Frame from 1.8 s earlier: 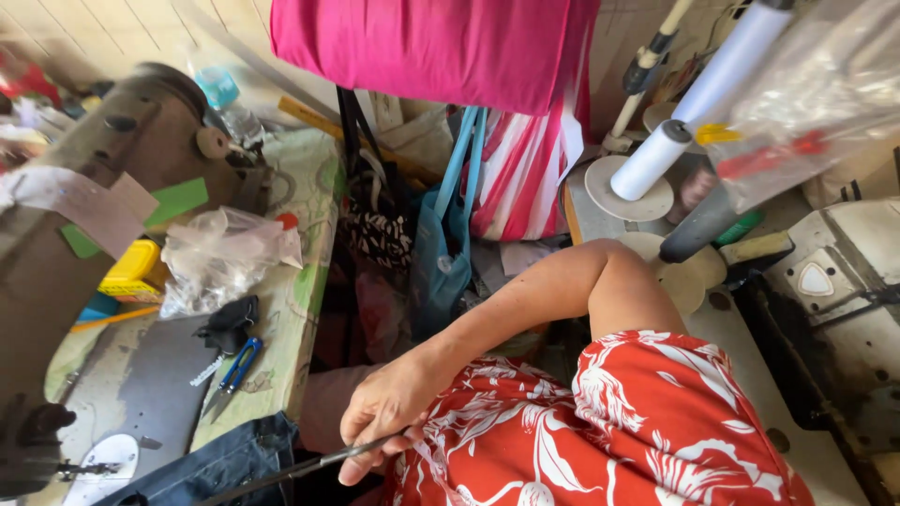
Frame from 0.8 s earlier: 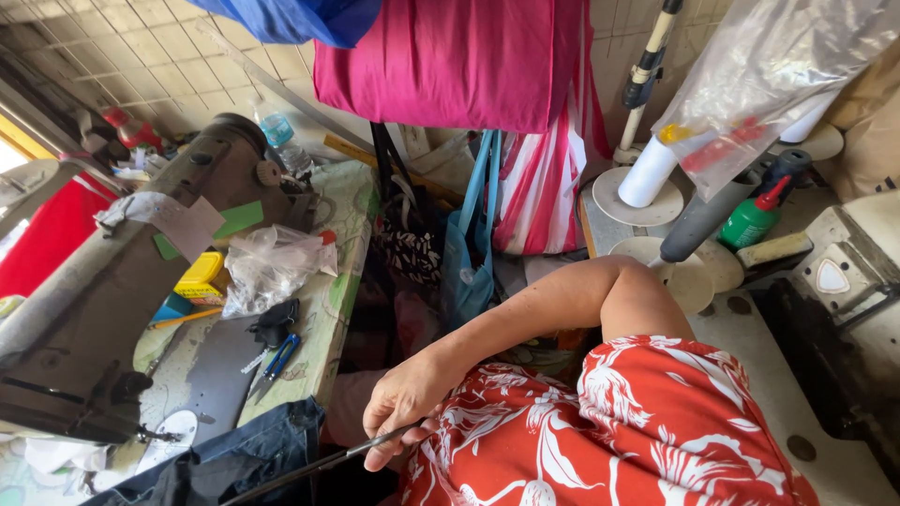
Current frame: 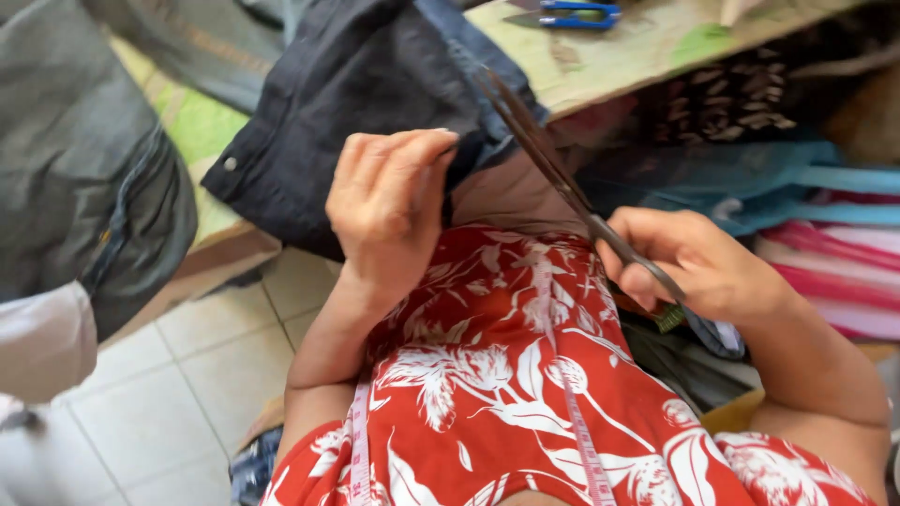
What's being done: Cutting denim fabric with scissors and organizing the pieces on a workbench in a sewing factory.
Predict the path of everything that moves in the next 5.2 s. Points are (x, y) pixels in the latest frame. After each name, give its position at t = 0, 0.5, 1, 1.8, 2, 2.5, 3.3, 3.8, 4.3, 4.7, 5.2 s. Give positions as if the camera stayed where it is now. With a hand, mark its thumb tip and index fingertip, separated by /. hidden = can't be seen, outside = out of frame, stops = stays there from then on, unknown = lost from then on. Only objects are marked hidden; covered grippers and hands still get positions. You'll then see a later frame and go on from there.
large metal tailor's scissors: (570, 193) (569, 225) (522, 199) (510, 186) (512, 188) (499, 170) (496, 159) (486, 145) (477, 132) (480, 138) (458, 108)
black denim piece with metal button: (337, 126) (314, 116) (314, 122) (327, 139) (327, 140) (329, 140) (335, 151) stops
left hand: (441, 147)/(449, 140) (424, 146)/(435, 136) (421, 170)/(438, 150) (437, 187)/(453, 163) (437, 183)/(453, 163) (434, 199)/(452, 176) (438, 238)/(468, 205) (435, 250)/(468, 216) (435, 252)/(464, 222) (432, 253)/(463, 222) (437, 253)/(457, 233)
right hand: (626, 279)/(616, 274) (618, 286)/(611, 291) (559, 262)/(553, 263) (530, 255)/(549, 263) (528, 258)/(549, 262) (520, 236)/(541, 249) (514, 241)/(519, 253) (504, 224)/(510, 240) (502, 211)/(504, 221) (504, 220)/(512, 234) (487, 182)/(495, 201)

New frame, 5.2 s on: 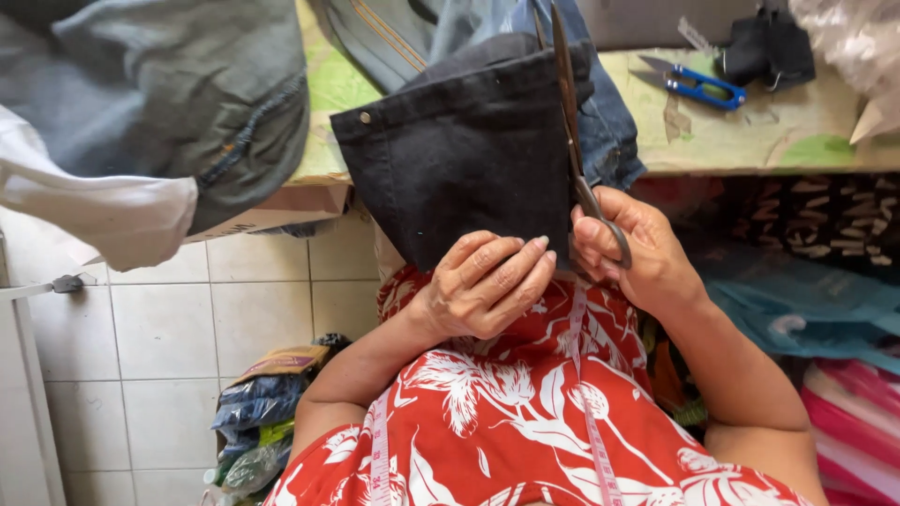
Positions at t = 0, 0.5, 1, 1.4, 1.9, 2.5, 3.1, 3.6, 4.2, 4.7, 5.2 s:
large metal tailor's scissors: (574, 148) (581, 141) (569, 193) (567, 208) (581, 220) (587, 210) (593, 179) (598, 189) (595, 206) (590, 210) (584, 215)
black denim piece with metal button: (461, 155) (463, 153) (456, 125) (449, 159) (459, 155) (449, 154) (447, 145) (448, 144) (462, 151) (476, 151) (481, 156)
left hand: (540, 277)/(555, 262) (371, 172)/(403, 148) (350, 182)/(378, 170) (486, 295)/(516, 260) (500, 178)/(523, 185) (518, 142)/(534, 118) (553, 126)/(556, 113) (548, 130)/(552, 119) (551, 156)/(563, 151) (552, 195)/(559, 170) (560, 230)/(561, 206)
right hand: (581, 222)/(579, 241) (597, 233)/(595, 247) (591, 282)/(594, 289) (591, 287)/(593, 293) (588, 297)/(593, 298) (597, 293)/(603, 291) (613, 266)/(600, 260) (621, 279)/(606, 267) (595, 290)/(608, 294) (589, 294)/(603, 298) (585, 297)/(593, 305)

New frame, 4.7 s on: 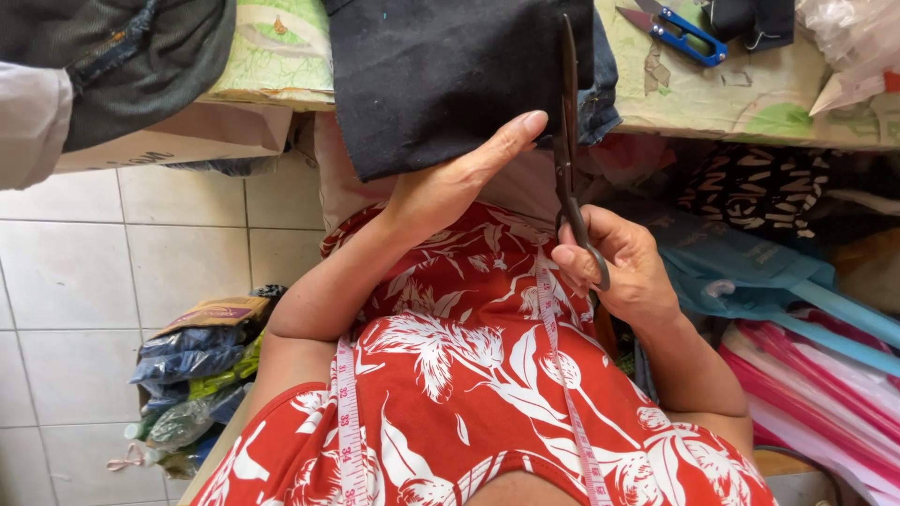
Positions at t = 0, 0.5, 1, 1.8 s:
large metal tailor's scissors: (565, 162) (558, 166) (555, 151) (558, 130)
left hand: (529, 139)/(538, 114) (531, 182)/(532, 157) (517, 198)/(523, 170) (391, 211)/(451, 139)
right hand: (556, 251)/(568, 256) (552, 254)/(559, 263) (548, 245)/(552, 253) (549, 225)/(556, 233)

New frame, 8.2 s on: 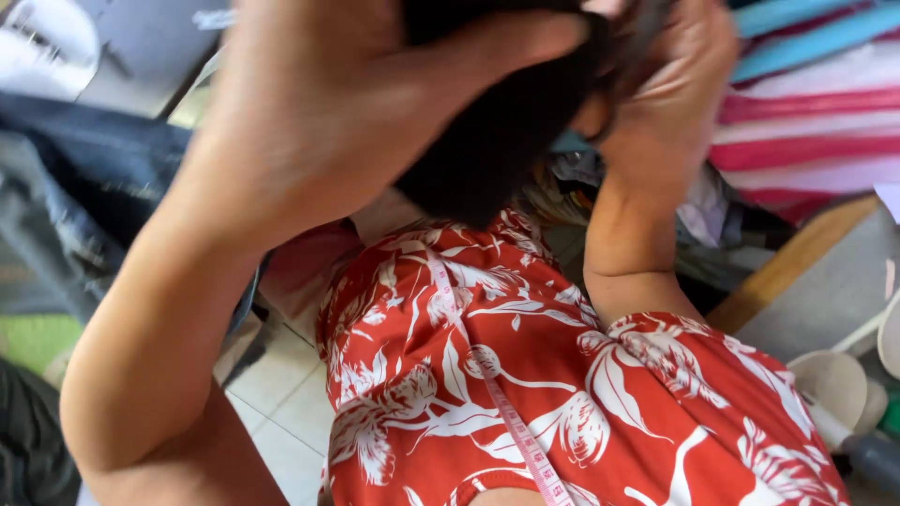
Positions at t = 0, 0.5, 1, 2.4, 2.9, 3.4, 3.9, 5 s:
large metal tailor's scissors: (640, 35) hidden hidden (391, 262) (360, 259) (322, 255) (334, 243) (299, 244)
black denim piece with metal button: (499, 119) (596, 66) (641, 44) (608, 87) stops
small black denim piece: hidden (435, 84) (318, 61) (174, 247) (176, 251) (193, 247) (198, 250) (201, 254)
left hand: (555, 23)/(467, 31) outside/(329, 27) (285, 3)/(234, 37) (181, 250)/(129, 245) (189, 242)/(142, 233) (219, 243)/(183, 244) (224, 243)/(183, 240) (222, 236)/(120, 226)

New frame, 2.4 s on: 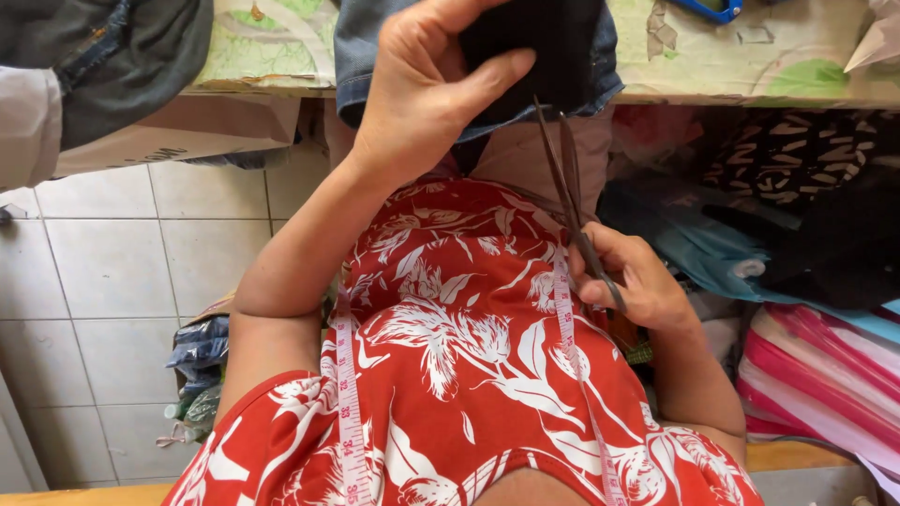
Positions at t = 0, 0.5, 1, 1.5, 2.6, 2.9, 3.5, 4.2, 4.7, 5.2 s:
large metal tailor's scissors: (574, 218) (569, 194) (559, 165) (561, 165) (565, 142) (560, 136) (552, 108) (541, 86) (536, 74) (548, 87)
small black denim piece: (541, 49) (520, 51) (515, 61) (514, 67) (519, 72) (527, 68) (531, 42) (511, 33) (508, 38) (475, 51)
left hand: (532, 56)/(527, 10) (541, 57)/(523, 11) (542, 80)/(510, 50) (546, 84)/(515, 47) (548, 79)/outside (543, 59)/outside (546, 75)/outside (543, 77)/outside (529, 86)/outside outside
right hand: (582, 290)/(581, 274) (573, 268)/(567, 260) (556, 250)/(557, 247) (546, 248)/(563, 253) (537, 230)/(563, 234) (537, 226)/(561, 233) (530, 205)/(558, 211) (523, 180)/(550, 184) (524, 178)/(551, 183) (560, 201)/(573, 202)

